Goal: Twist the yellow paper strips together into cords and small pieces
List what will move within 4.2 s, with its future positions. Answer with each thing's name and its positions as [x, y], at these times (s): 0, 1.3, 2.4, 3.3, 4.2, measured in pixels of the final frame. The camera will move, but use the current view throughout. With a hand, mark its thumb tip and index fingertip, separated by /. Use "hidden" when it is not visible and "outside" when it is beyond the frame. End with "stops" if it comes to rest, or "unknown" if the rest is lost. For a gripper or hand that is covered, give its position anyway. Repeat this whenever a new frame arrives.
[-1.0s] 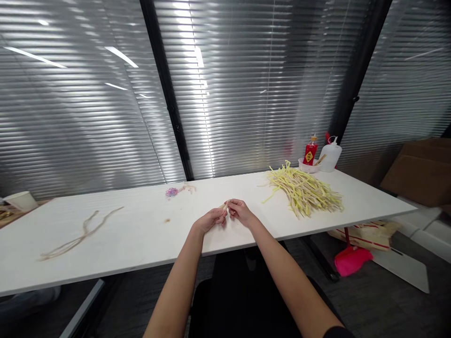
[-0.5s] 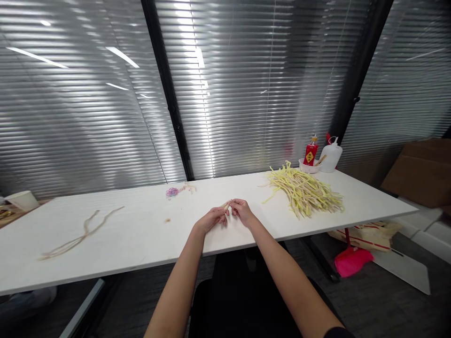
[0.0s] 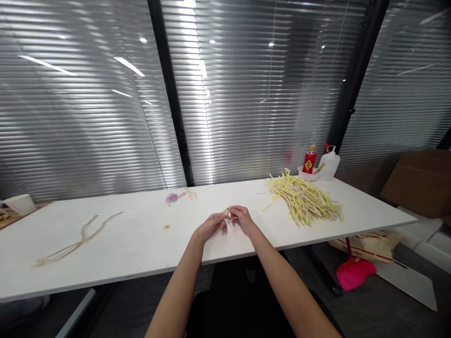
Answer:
left hand: [225, 216]/[231, 220] [225, 211]/[228, 211] [223, 213]/[225, 210] [225, 213]/[226, 211] [225, 213]/[223, 209]
right hand: [230, 209]/[229, 212] [231, 208]/[227, 207] [232, 208]/[230, 208] [232, 208]/[232, 209] [239, 205]/[239, 201]

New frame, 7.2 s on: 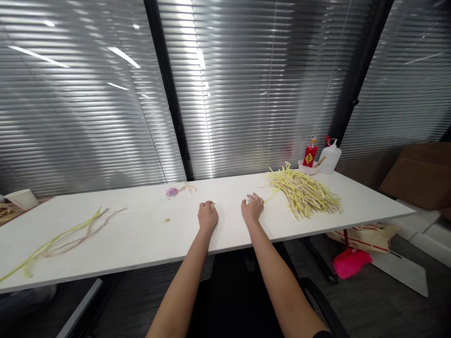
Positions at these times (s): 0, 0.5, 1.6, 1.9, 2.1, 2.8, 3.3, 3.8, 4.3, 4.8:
single yellow strip: [271, 196] [271, 196] [263, 193] [246, 202] [243, 204] [237, 207] stops
right hand: [247, 200]/[248, 196] [246, 204]/[253, 198] [236, 203]/[239, 193] [230, 208]/[231, 198] [233, 204]/[234, 196] [239, 206]/[234, 196] [291, 182]/[291, 182] [295, 188]/[295, 186] [299, 172]/[296, 174] [311, 159]/[310, 162]

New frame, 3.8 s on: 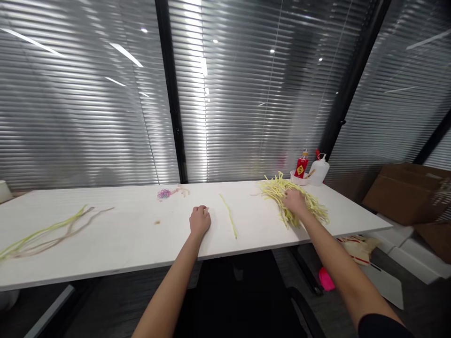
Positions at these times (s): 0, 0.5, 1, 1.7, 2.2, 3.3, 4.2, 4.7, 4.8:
single yellow strip: hidden [294, 178] [296, 171] [230, 204] [224, 212] [225, 206] [230, 203] [235, 204] [235, 204]
left hand: [206, 213]/[206, 208] [206, 213]/[206, 208] [206, 214]/[206, 208] [214, 209]/[209, 196] [219, 212]/[216, 212] [216, 207]/[214, 210] [217, 212]/[220, 211] stops
right hand: [286, 198]/[286, 196] [291, 182]/[288, 183] [302, 171]/[301, 173] [237, 204]/[236, 203] [235, 213]/[233, 214] [236, 211]/[233, 207] [248, 207]/[246, 204] [253, 206]/[251, 203] [253, 206]/[251, 203]

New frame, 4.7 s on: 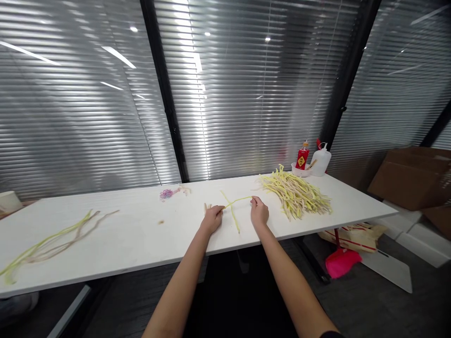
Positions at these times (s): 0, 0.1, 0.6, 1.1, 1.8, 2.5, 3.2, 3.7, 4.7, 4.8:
single yellow strip: [236, 200] [236, 200] [234, 200] [239, 187] [237, 199] [236, 205] [231, 208] [227, 206] [227, 210] [227, 210]
left hand: [220, 212]/[226, 209] [219, 211]/[225, 207] [214, 208]/[220, 203] [209, 205]/[208, 199] [222, 211]/[222, 208] [231, 218]/[232, 212] [232, 218]/[232, 211] [233, 218]/[228, 204] [226, 213]/[226, 208] [226, 213]/[226, 210]
right hand: [254, 200]/[252, 198] [255, 200]/[252, 197] [252, 201]/[249, 198] [254, 200]/[254, 198] [244, 205]/[245, 205] [242, 210]/[239, 206] [235, 214]/[232, 212] [233, 216]/[229, 215] [235, 221]/[231, 219] [235, 221]/[231, 219]

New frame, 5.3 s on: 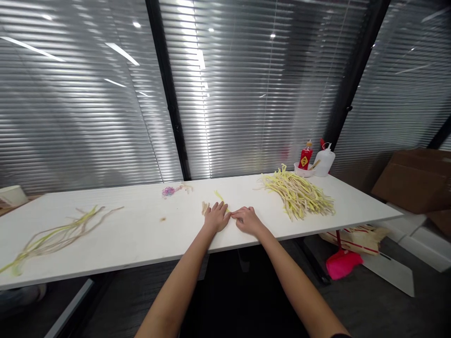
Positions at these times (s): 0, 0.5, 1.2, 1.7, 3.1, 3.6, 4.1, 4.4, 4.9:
small bundle of short beige pieces: [205, 207] [205, 207] [203, 205] [199, 210] [61, 213] stops
bunch of long yellow and beige strips: [65, 230] [65, 230] [65, 230] [65, 230] hidden [148, 200] [237, 192] [237, 195] [236, 197]
left hand: [230, 213]/[227, 205] [231, 213]/[227, 204] [205, 207]/[200, 207] [200, 213]/[200, 216] unknown
right hand: [238, 220]/[231, 219] [244, 234]/[236, 226] [235, 237]/[238, 221] [224, 236]/[225, 223] [222, 242]/[225, 228] [219, 236]/[218, 228] [242, 185]/[233, 194] [250, 182]/[243, 193] [248, 183]/[250, 196]

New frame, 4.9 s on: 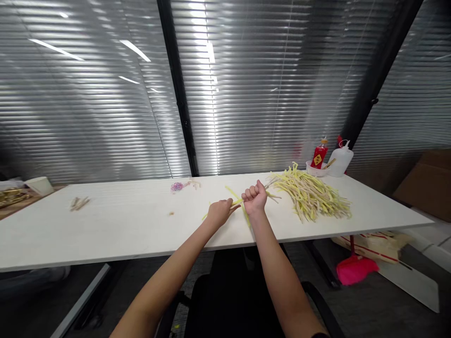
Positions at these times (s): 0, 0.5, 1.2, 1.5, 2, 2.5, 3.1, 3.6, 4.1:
bunch of long yellow and beige strips: [245, 199] [246, 197] [233, 188] [231, 188] [229, 189] [225, 192] [227, 192] [227, 190] [224, 188]
left hand: [239, 206]/[229, 207] [239, 208]/[235, 214] [235, 211]/[234, 217] [231, 216]/[232, 219] [227, 223]/[236, 220] [228, 223]/[235, 222] [228, 226]/[233, 226] [222, 227]/[231, 213] [225, 211]/[228, 218]
right hand: [257, 181]/[259, 195] [266, 178]/[262, 193] [249, 163]/[248, 178] stops

